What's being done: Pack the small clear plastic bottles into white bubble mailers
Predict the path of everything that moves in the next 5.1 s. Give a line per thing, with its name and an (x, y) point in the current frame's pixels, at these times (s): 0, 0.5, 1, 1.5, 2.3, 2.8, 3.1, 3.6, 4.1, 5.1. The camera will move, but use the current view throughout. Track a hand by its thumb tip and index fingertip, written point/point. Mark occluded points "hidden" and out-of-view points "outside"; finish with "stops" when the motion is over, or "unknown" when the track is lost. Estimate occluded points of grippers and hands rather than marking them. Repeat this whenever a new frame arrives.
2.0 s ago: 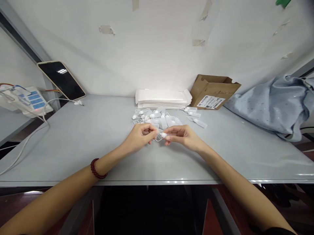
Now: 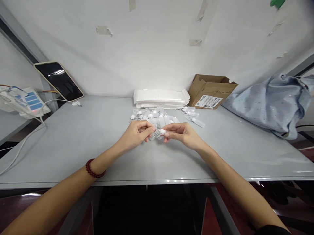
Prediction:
small clear plastic bottle with white cap: (166, 133) (165, 134) (165, 135) (165, 135) (164, 136) (164, 136) (166, 134) (164, 135) (165, 135) (145, 113)
left hand: (156, 128)/(154, 135) (156, 130)/(153, 137) (156, 131)/(154, 138) (156, 132)/(154, 139) (155, 134)/(154, 141) (156, 133)/(155, 141) (155, 128)/(154, 140) (155, 132)/(154, 142) (156, 133)/(156, 142) (139, 117)/(141, 121)
right hand: (165, 135)/(161, 132) (164, 136)/(160, 133) (163, 136)/(160, 134) (163, 137)/(159, 135) (163, 138)/(158, 136) (163, 137)/(159, 135) (164, 136)/(160, 134) (163, 137)/(159, 134) (163, 136)/(160, 135) (194, 123)/(194, 124)

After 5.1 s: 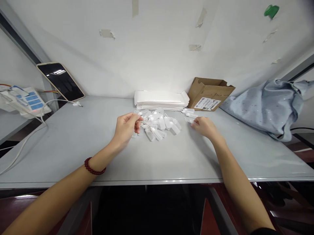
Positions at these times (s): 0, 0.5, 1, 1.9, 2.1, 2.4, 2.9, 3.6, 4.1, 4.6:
small clear plastic bottle with white cap: (197, 123) (171, 126) (166, 130) (165, 132) stops
left hand: (140, 118)/(142, 122) (151, 124)/(154, 129) (151, 123)/(150, 131) (154, 127)/(152, 135) (153, 127)/(151, 137) (153, 126)/(152, 136) (154, 127)/(152, 135) (154, 128)/(152, 137) (155, 130)/(154, 137) (155, 131)/(154, 139)
right hand: (193, 124)/(193, 125) (168, 128)/(165, 125) (165, 133)/(161, 128) (163, 136)/(160, 131) (163, 136)/(160, 131) (163, 136)/(160, 132) (163, 137)/(159, 132) (165, 135)/(161, 131) stops

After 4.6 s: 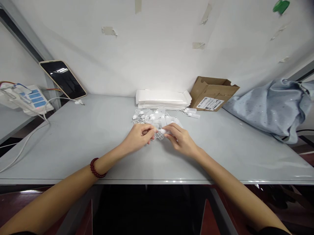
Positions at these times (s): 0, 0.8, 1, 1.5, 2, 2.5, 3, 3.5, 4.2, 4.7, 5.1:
small clear plastic bottle with white cap: (167, 132) (168, 129) (167, 130) (167, 131) (167, 131) (167, 130) (148, 106) (145, 111) hidden hidden hidden
small clear plastic bottle with white cap: (194, 116) (194, 116) (194, 116) (194, 116) (194, 116) (194, 116) (194, 116) (194, 117) (172, 126) (167, 127) (167, 126)
left hand: (156, 130)/(155, 139) (156, 129)/(156, 134) (156, 129)/(155, 135) (156, 132)/(155, 137) (157, 130)/(156, 135) (156, 128)/(155, 134) (140, 112)/(140, 113) (135, 111)/(134, 106) (149, 119)/(152, 120) (151, 120)/(151, 125) (153, 120)/(152, 128)
right hand: (166, 135)/(161, 131) (167, 132)/(163, 128) (167, 134)/(162, 129) (167, 134)/(162, 131) (166, 133)/(162, 129) (166, 134)/(161, 129) (188, 116)/(186, 111) (193, 118)/(191, 115) (171, 127)/(167, 124) (168, 132)/(167, 126) (169, 131)/(168, 125)

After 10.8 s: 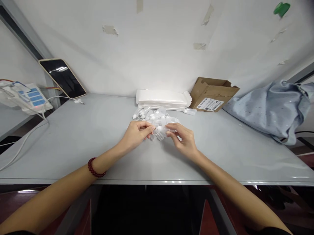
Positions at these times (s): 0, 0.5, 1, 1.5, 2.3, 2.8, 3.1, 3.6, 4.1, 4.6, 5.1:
small clear plastic bottle with white cap: (165, 129) (145, 109) (146, 112) hidden hidden hidden hidden hidden hidden hidden hidden
small clear plastic bottle with white cap: (190, 112) (190, 112) (191, 113) (187, 113) (171, 125) (172, 126) (169, 127) (169, 128) stops
left hand: (157, 127)/(155, 134) (138, 110)/(140, 113) (140, 119)/(141, 116) (146, 118)/(147, 118) (154, 125)/(156, 124) (154, 125)/(155, 126) (155, 125)/(155, 127) (157, 124)/(156, 127) (157, 125)/(156, 127) (156, 125)/(156, 128) (156, 127)/(156, 130)
right hand: (169, 132)/(164, 129) (196, 109)/(191, 109) (191, 118)/(186, 112) (186, 115)/(185, 111) (172, 128)/(169, 124) (172, 128)/(169, 124) (171, 130)/(167, 126) (171, 130)/(167, 126) (170, 130)/(167, 126) (169, 131)/(165, 128) (167, 132)/(164, 129)

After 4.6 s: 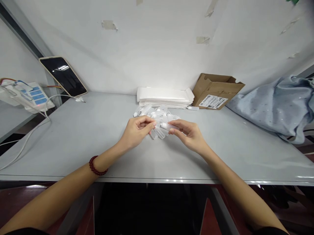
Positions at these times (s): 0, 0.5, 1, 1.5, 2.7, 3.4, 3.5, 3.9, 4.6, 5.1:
small clear plastic bottle with white cap: (169, 127) (169, 127) (169, 127) (170, 127) (170, 129) (150, 109) (150, 110) hidden hidden hidden
small clear plastic bottle with white cap: (194, 108) (194, 108) (194, 108) (194, 108) (194, 108) (194, 108) (194, 108) (194, 109) (193, 111) (173, 123)
left hand: (157, 123)/(157, 126) (157, 125)/(157, 128) (157, 126)/(157, 126) (157, 126)/(157, 130) (158, 129)/(158, 134) (143, 112)/(144, 116) (142, 113)/(144, 119) (144, 115)/(144, 122) (149, 117)/(148, 124) (156, 123)/(157, 121)
right hand: (170, 129)/(167, 126) (169, 130)/(165, 127) (170, 131)/(166, 127) (171, 131)/(167, 126) (172, 132)/(166, 129) (186, 115)/(184, 112) (189, 115)/(187, 108) (195, 115)/(190, 108) (190, 113)/(189, 111) (175, 124)/(172, 122)

